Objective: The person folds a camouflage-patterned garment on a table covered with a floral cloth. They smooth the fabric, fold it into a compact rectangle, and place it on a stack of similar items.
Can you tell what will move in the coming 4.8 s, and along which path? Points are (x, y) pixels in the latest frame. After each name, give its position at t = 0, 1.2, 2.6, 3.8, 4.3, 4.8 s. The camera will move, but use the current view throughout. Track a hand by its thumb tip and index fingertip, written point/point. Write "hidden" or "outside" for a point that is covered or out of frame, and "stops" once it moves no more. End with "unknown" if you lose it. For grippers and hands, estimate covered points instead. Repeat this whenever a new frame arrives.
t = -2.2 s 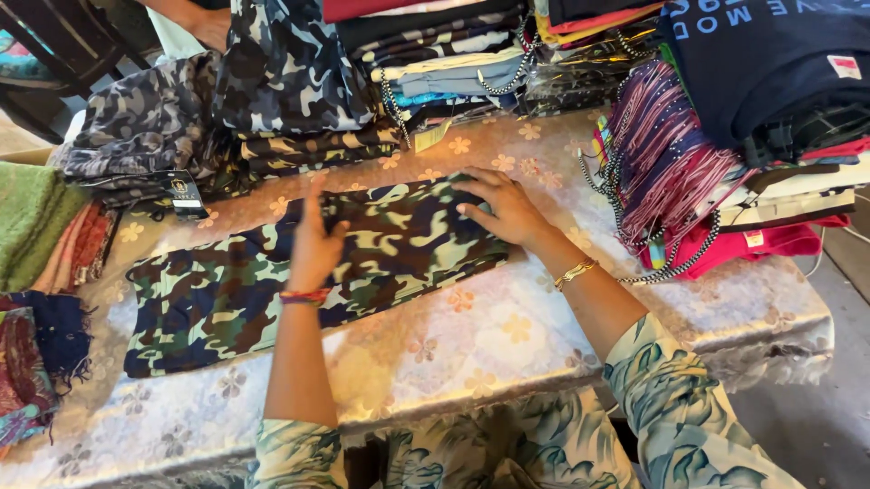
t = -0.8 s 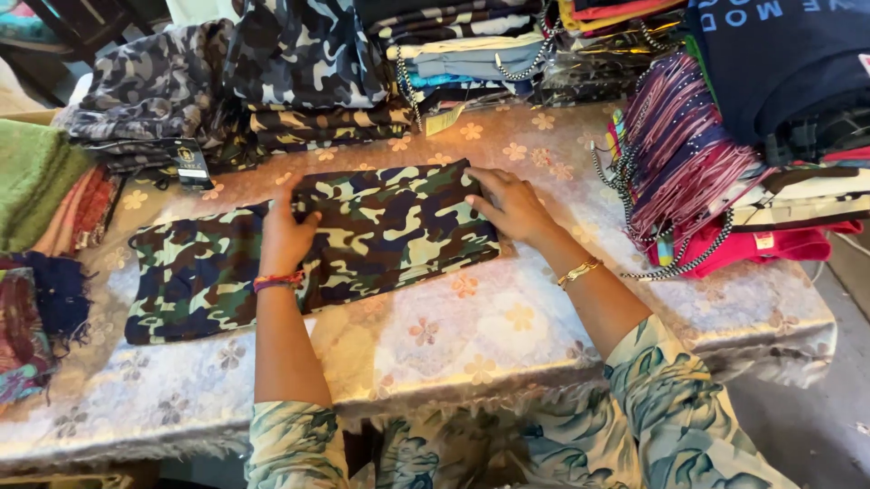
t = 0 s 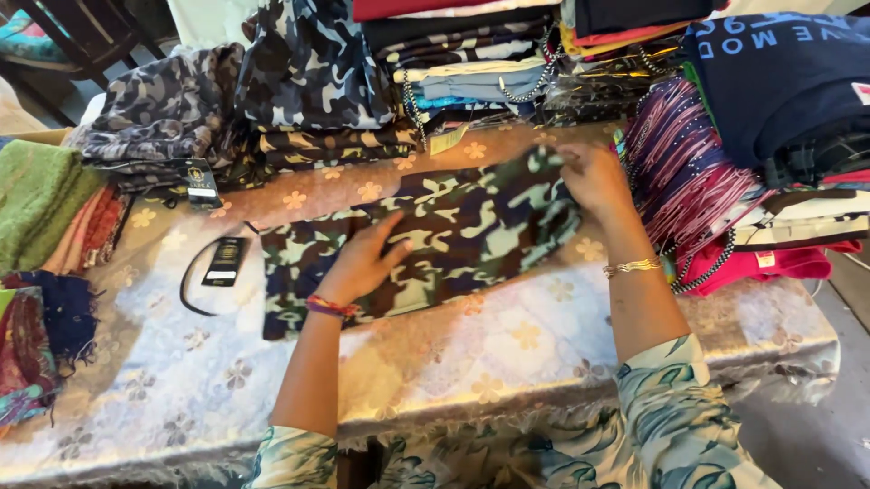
green and cream camouflage pants: (415, 247) (370, 251) (346, 258) (88, 69) (156, 76) (155, 105)
left hand: (408, 247)/(400, 212) (310, 229)/(245, 205) (277, 259)/(250, 269) outside/(3, 75) (138, 144)/(101, 145) unknown
right hand: (558, 171)/(552, 150) (472, 211)/(464, 191) (438, 252)/(426, 228) (447, 253)/(436, 237) (446, 250)/(437, 234) (444, 258)/(436, 244)

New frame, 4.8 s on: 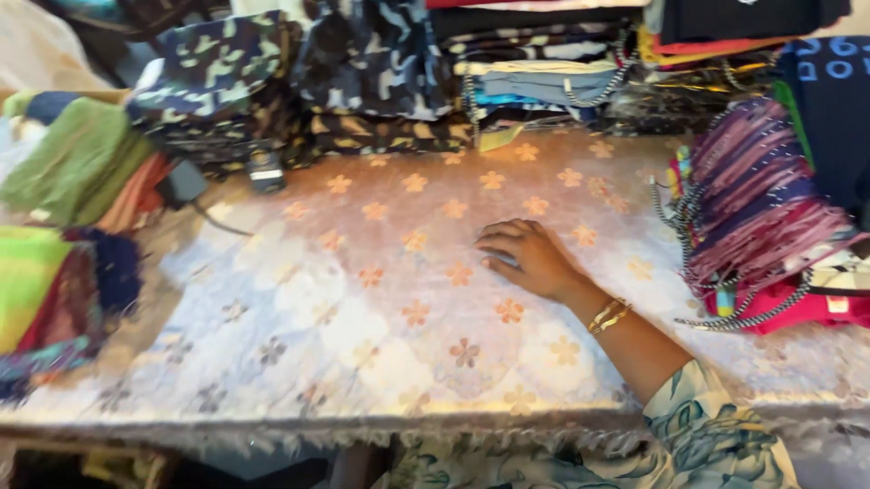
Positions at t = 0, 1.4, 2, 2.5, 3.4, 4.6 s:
green and yellow camouflage pants: hidden hidden (157, 359) (456, 224) (454, 229) (411, 272)
right hand: (486, 265)/(480, 249) (479, 270)/(476, 257) (493, 268)/(482, 251) (480, 226)/(459, 216) (647, 209)/(671, 178) (520, 309)/(509, 243)

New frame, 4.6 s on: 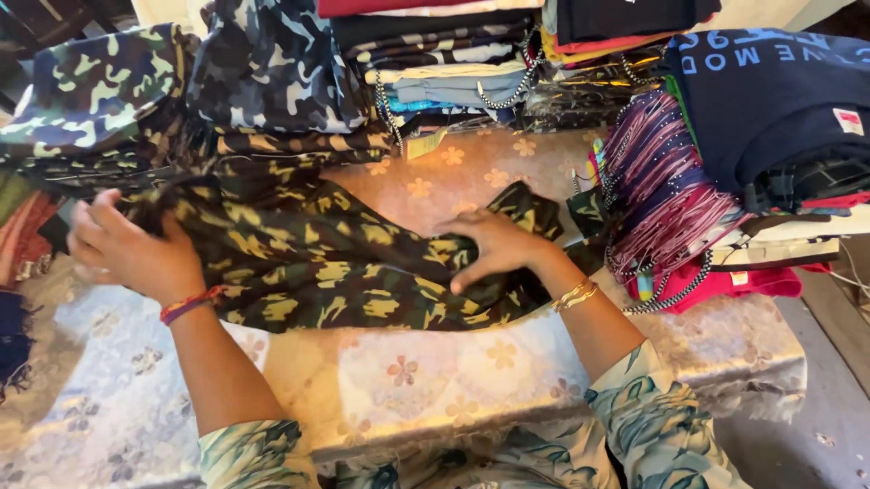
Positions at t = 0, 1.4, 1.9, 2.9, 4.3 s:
green and yellow camouflage pants: (347, 261) (340, 187) (400, 238) (381, 259) (395, 254)
left hand: (174, 208)/(142, 205) (206, 194)/(182, 169) (248, 250)/(253, 262) (240, 238)/(243, 245) (321, 233)/(282, 205)
right hand: (456, 284)/(440, 224) (518, 191)/(517, 165) (482, 265)/(471, 218) (454, 268)/(448, 244) (461, 248)/(460, 237)

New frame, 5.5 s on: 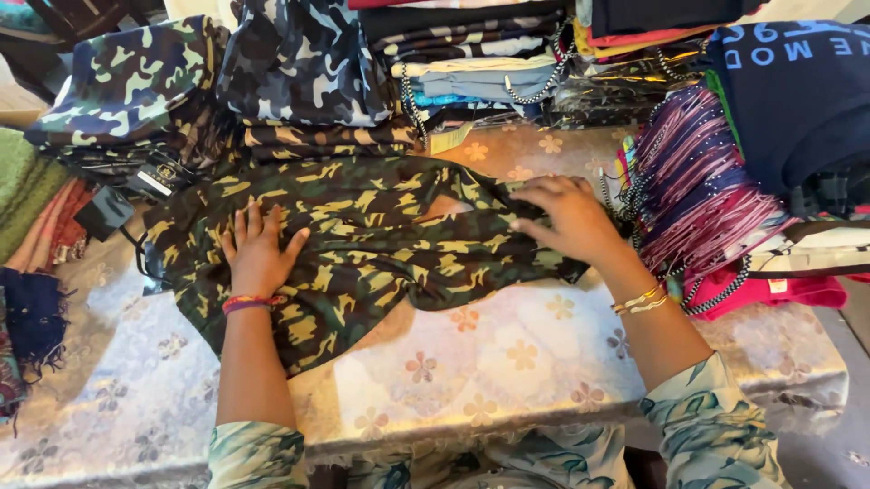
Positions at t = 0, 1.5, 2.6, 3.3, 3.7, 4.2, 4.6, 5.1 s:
green and yellow camouflage pants: (356, 251) (344, 277) (294, 264) (286, 255) (277, 265) (284, 252) (289, 256) (312, 266)
left hand: (308, 233)/(279, 205) (210, 347)/(173, 321) (376, 244)/(366, 209) (372, 316)/(374, 279) (359, 290)/(362, 265) (367, 315)/(369, 225) (397, 273)/(385, 216) (330, 229)/(328, 224)
right hand: (513, 231)/(513, 199) (547, 179)/(550, 162) (559, 200)/(562, 169) (550, 217)/(561, 181) (567, 219)/(572, 183) (578, 169)/(577, 152) (486, 243)/(476, 200) (540, 190)/(540, 182)

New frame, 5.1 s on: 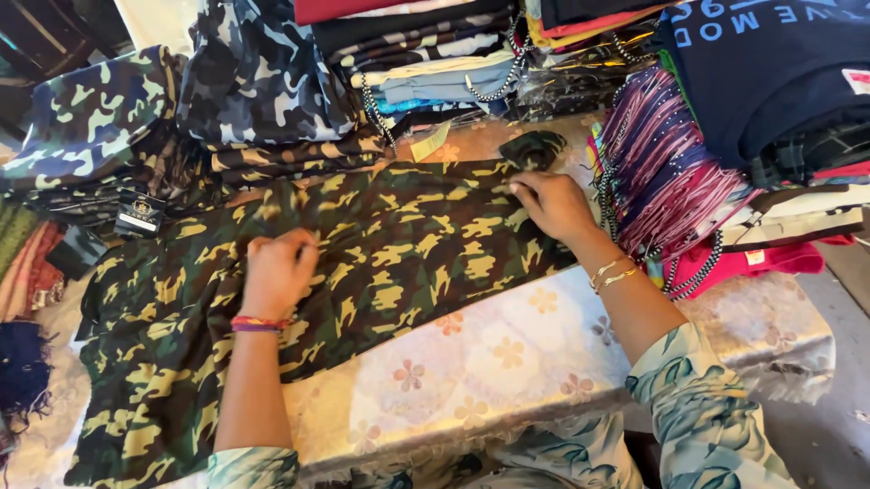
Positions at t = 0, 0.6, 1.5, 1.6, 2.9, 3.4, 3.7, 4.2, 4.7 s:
green and yellow camouflage pants: (292, 285) (311, 282) (294, 300) (294, 300) (308, 293) (314, 289) (314, 284) (309, 286) (294, 306)
left hand: (308, 246)/(306, 242) (294, 217)/(285, 208) (147, 224)/(154, 209) (131, 233)/(140, 223) (408, 292)/(411, 268) (417, 319)/(411, 290) (428, 311)/(427, 295) (409, 299)/(412, 297) (444, 283)/(438, 276)
right hand: (512, 188)/(512, 181) (516, 191)/(523, 161) (554, 170)/(558, 161) (561, 174)/(559, 167) (588, 181)/(584, 172) (600, 233)/(587, 226) (596, 243)/(586, 230) (593, 248)/(587, 237) (517, 291)/(498, 241)

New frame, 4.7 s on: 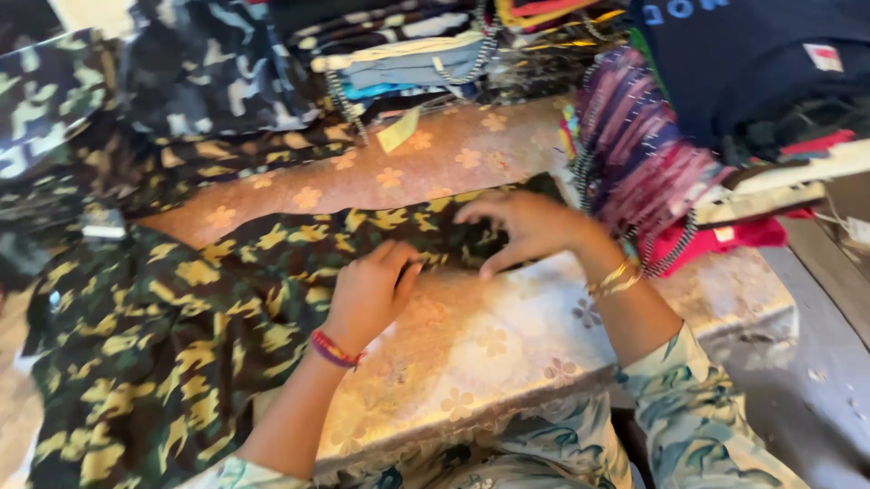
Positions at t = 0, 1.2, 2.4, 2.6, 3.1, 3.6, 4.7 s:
green and yellow camouflage pants: (258, 306) (359, 264) (355, 273) (306, 338) (321, 230) (340, 245) (308, 267)
left hand: (416, 271)/(410, 264) (238, 317)/(216, 312) (113, 472)/(109, 457) outside (30, 391)/(35, 369) (130, 301)/(107, 292) (281, 229)/(287, 203)
right hand: (491, 274)/(470, 224) (540, 152)/(530, 137) (580, 148)/(562, 129) (586, 140)/(571, 131) (569, 142)/(552, 135) (554, 150)/(544, 147) (547, 178)/(537, 168)

